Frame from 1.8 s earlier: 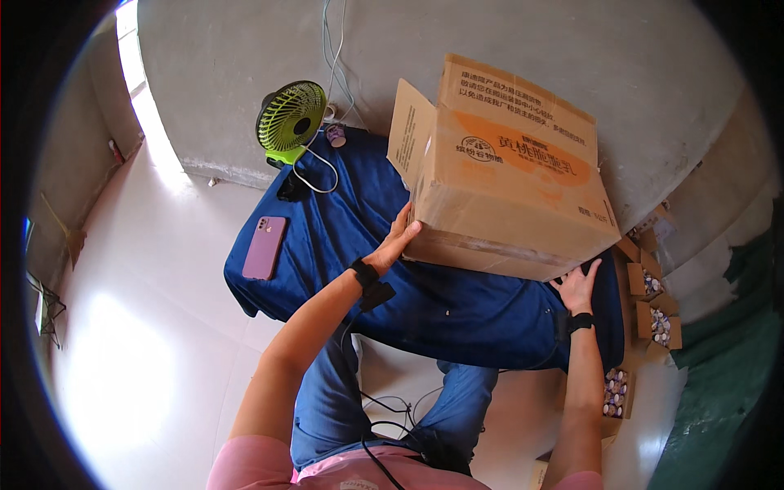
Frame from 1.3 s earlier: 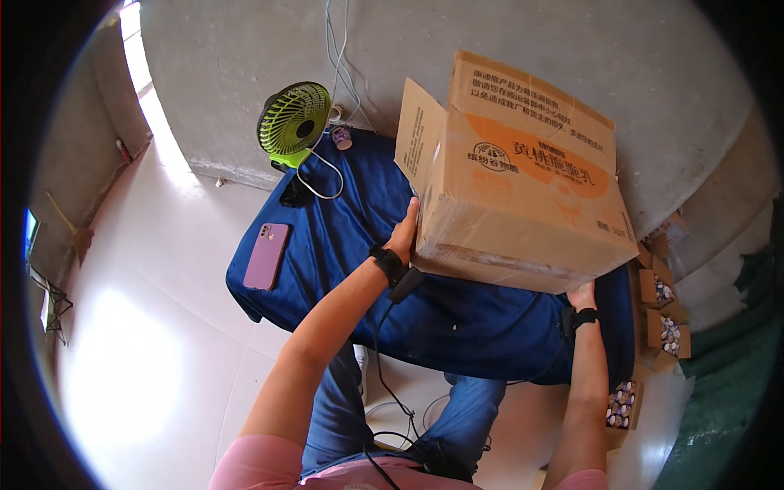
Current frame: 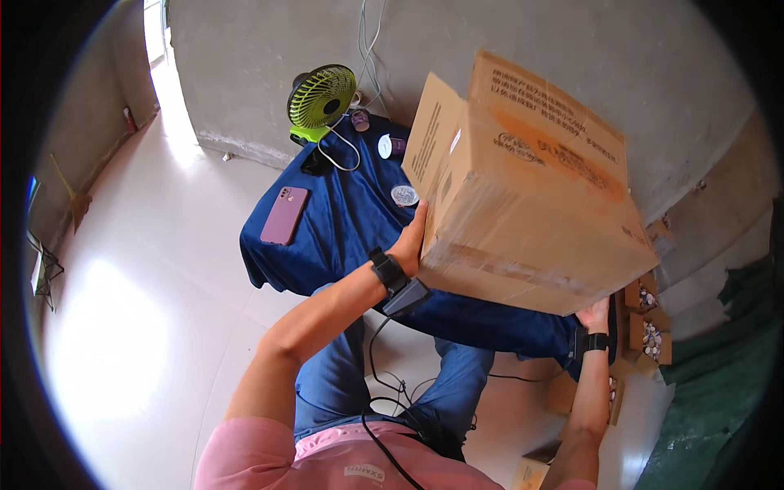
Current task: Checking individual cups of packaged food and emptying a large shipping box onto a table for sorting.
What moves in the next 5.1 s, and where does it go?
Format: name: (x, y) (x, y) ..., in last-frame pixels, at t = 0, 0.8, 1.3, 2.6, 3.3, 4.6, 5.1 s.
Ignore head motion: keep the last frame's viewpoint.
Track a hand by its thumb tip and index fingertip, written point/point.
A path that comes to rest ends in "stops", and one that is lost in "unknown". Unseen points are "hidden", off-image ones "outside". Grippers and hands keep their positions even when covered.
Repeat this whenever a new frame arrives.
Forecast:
large cardboard shipping box: (527, 198) (533, 225) (525, 240) (537, 206) (540, 204) (542, 219) (544, 223)
left hand: (427, 200)/(453, 209) (423, 233)/(447, 246) (418, 239)/(438, 249) (446, 257)/(430, 171) (457, 245)/(448, 159) (464, 233)/(458, 153) (470, 234)/(464, 151)
right hand: (606, 275)/(586, 266) (617, 293)/(598, 288) (621, 291)/(596, 286) (640, 247)/(609, 248) (647, 233)/(618, 242) unknown

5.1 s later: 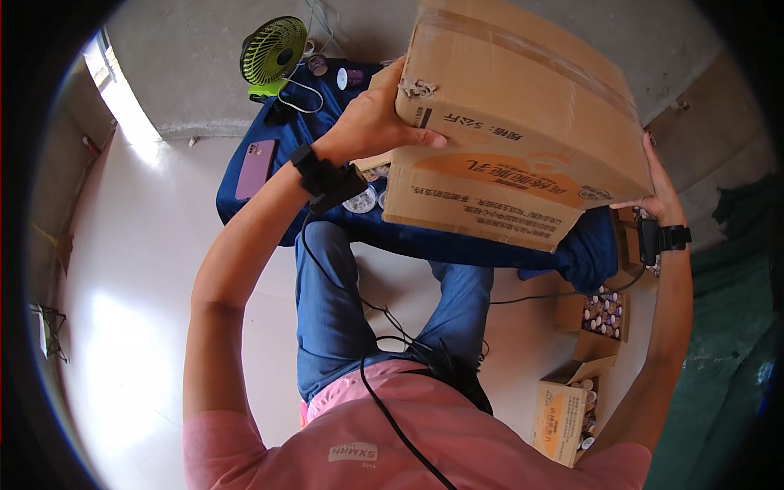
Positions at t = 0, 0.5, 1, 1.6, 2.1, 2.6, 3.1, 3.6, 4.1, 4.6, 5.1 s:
large cardboard shipping box: (517, 129) (517, 125) (520, 125) (524, 121) (534, 121) (529, 115) (533, 109) (560, 113) (611, 140) (653, 250) (612, 330)
left hand: (438, 146)/(418, 64) (444, 142)/(425, 57) (451, 138)/(430, 50) (455, 134)/(439, 47) unknown
right hand: (649, 131)/(621, 142) (651, 138)/(621, 151) (658, 144)/(626, 156) (663, 147)/(630, 161) (669, 150)/(635, 163) (673, 150)/(639, 164) (684, 154)/(649, 166) (704, 197)/(679, 191) (691, 303)/(683, 282) (612, 377)/(616, 357) (556, 402)/(550, 382)

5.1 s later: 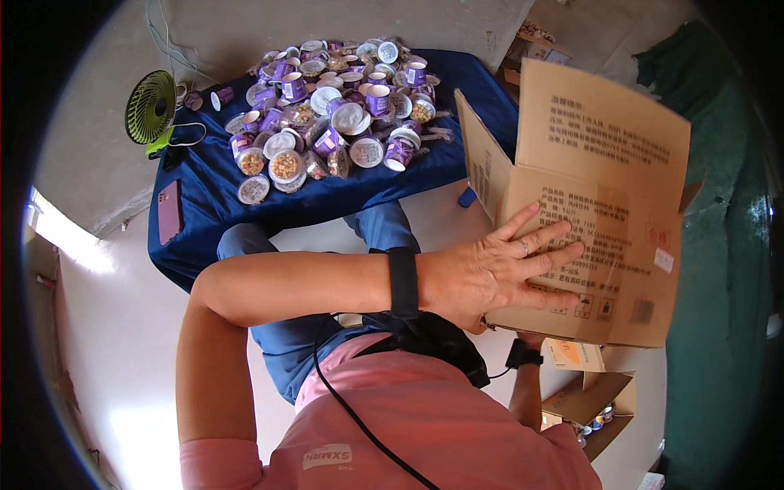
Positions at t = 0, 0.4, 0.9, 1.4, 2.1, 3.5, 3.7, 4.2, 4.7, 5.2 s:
large cardboard shipping box: (586, 227) (563, 241) (533, 270) (522, 248) (517, 252) (494, 255) (484, 262) (480, 271) (477, 269) (485, 270)
left hand: (483, 331)/(579, 305) (468, 298)/(534, 293) (459, 278)/(484, 283) (448, 263)/(470, 250) (490, 259)/(501, 226) (460, 251)/(455, 249) (439, 253)/(434, 250) (435, 239)/(434, 238) (394, 238)/(397, 233) (392, 256)/(393, 247)
right hand: (556, 312)/(542, 294) (526, 318)/(511, 301) (517, 318)/(500, 301) (505, 302)/(486, 296) (495, 305)/(474, 310) (487, 427)/(487, 429) (492, 447)/(489, 448) (527, 328)/(501, 328) (506, 315)/(501, 316) (513, 313)/(507, 314)

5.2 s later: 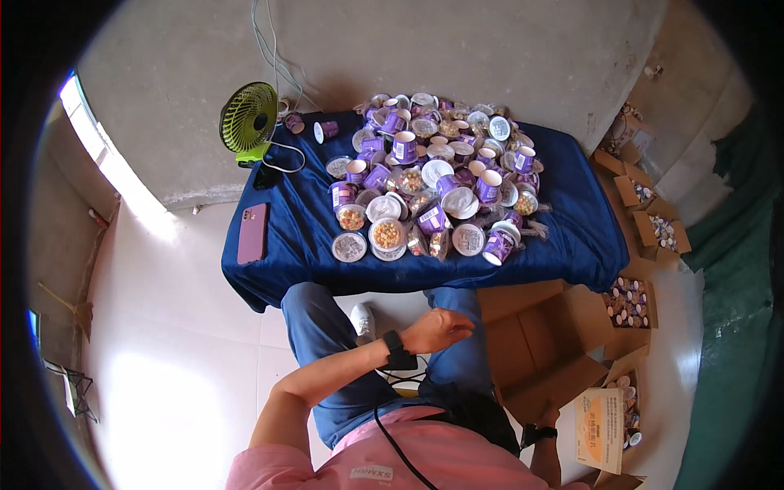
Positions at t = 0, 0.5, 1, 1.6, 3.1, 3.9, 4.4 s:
large cardboard shipping box: (539, 349) (535, 344) (532, 345) (546, 356) (506, 289) stops
clear lid tub of cereal: (468, 239) (468, 239) (468, 239) (468, 239) (468, 239) (468, 239) (472, 220)
left hand: (467, 336)/(470, 327) (451, 273)/(457, 267) (438, 276)/(442, 271) (442, 289)/(446, 283) (405, 244)/(402, 242) (441, 279)/(441, 271) (429, 250)/(431, 237)
right hand: (553, 396)/(548, 394) (549, 397)/(544, 399) (544, 402)/(541, 402) (548, 415)/(544, 416) (477, 262)/(489, 243) (489, 250)/(521, 227) (449, 237)/(449, 218)

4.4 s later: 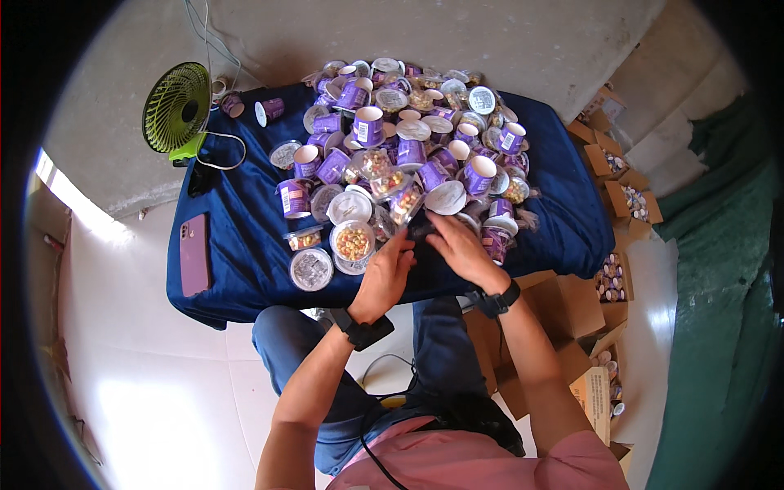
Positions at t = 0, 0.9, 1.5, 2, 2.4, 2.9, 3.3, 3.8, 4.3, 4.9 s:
purple cup with white sealed top: (495, 241) (495, 241) (495, 241) (520, 244) (464, 251) (483, 246) (431, 260) (416, 248) stops
clear lid tub of cereal: (466, 224) (451, 248) stops
clear lid tub of cereal: (423, 245) (423, 242) (541, 187) (529, 165) stops
left hand: (409, 256)/(409, 238) (404, 255)/(412, 248) (412, 264)/(414, 258) (419, 267)/(421, 262) (430, 270)/(431, 261) (432, 261)/(436, 236) (399, 275)/(401, 256) (414, 280)/(393, 234) (412, 273)/(396, 236) (414, 273)/(398, 237)
right hand: (432, 237)/(430, 214) (420, 253)/(425, 232) (508, 222)/(533, 214) (518, 247)/(528, 232) (448, 265)/(481, 231) (469, 256)/(507, 229) (424, 275)/(445, 230) (499, 253)/(501, 239) (509, 242)/(509, 240) (435, 248)/(440, 242)

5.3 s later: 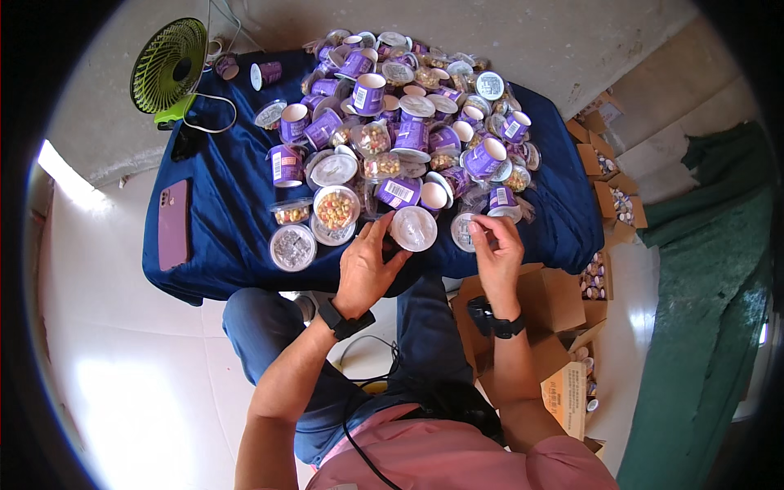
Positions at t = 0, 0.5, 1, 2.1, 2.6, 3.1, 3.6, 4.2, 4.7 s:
purple cup with white sealed top: (413, 229) (410, 229) (409, 234) (410, 233) (419, 225) (423, 234) (419, 248) (421, 253) (413, 246)
clear lid tub of cereal: (467, 232) (465, 220) (419, 224) (415, 225) (416, 251) (421, 257) (407, 255) (405, 268) (395, 258)
left hand: (406, 255)/(392, 215) (392, 250)/(389, 214) (388, 225)/(393, 217) (390, 218)/(398, 208) (405, 230)/(412, 211) (403, 225)/(427, 223) (387, 223)/(423, 230) (393, 224)/(414, 232) (386, 222)/(416, 227)
right hand: (468, 230)/(472, 221) (486, 226)/(486, 209) (446, 224)/(436, 212) (441, 223)/(429, 217) (451, 227)/(438, 210) (456, 227)/(428, 219) (453, 227)/(420, 217) (454, 231)/(419, 221) (449, 234)/(419, 217)

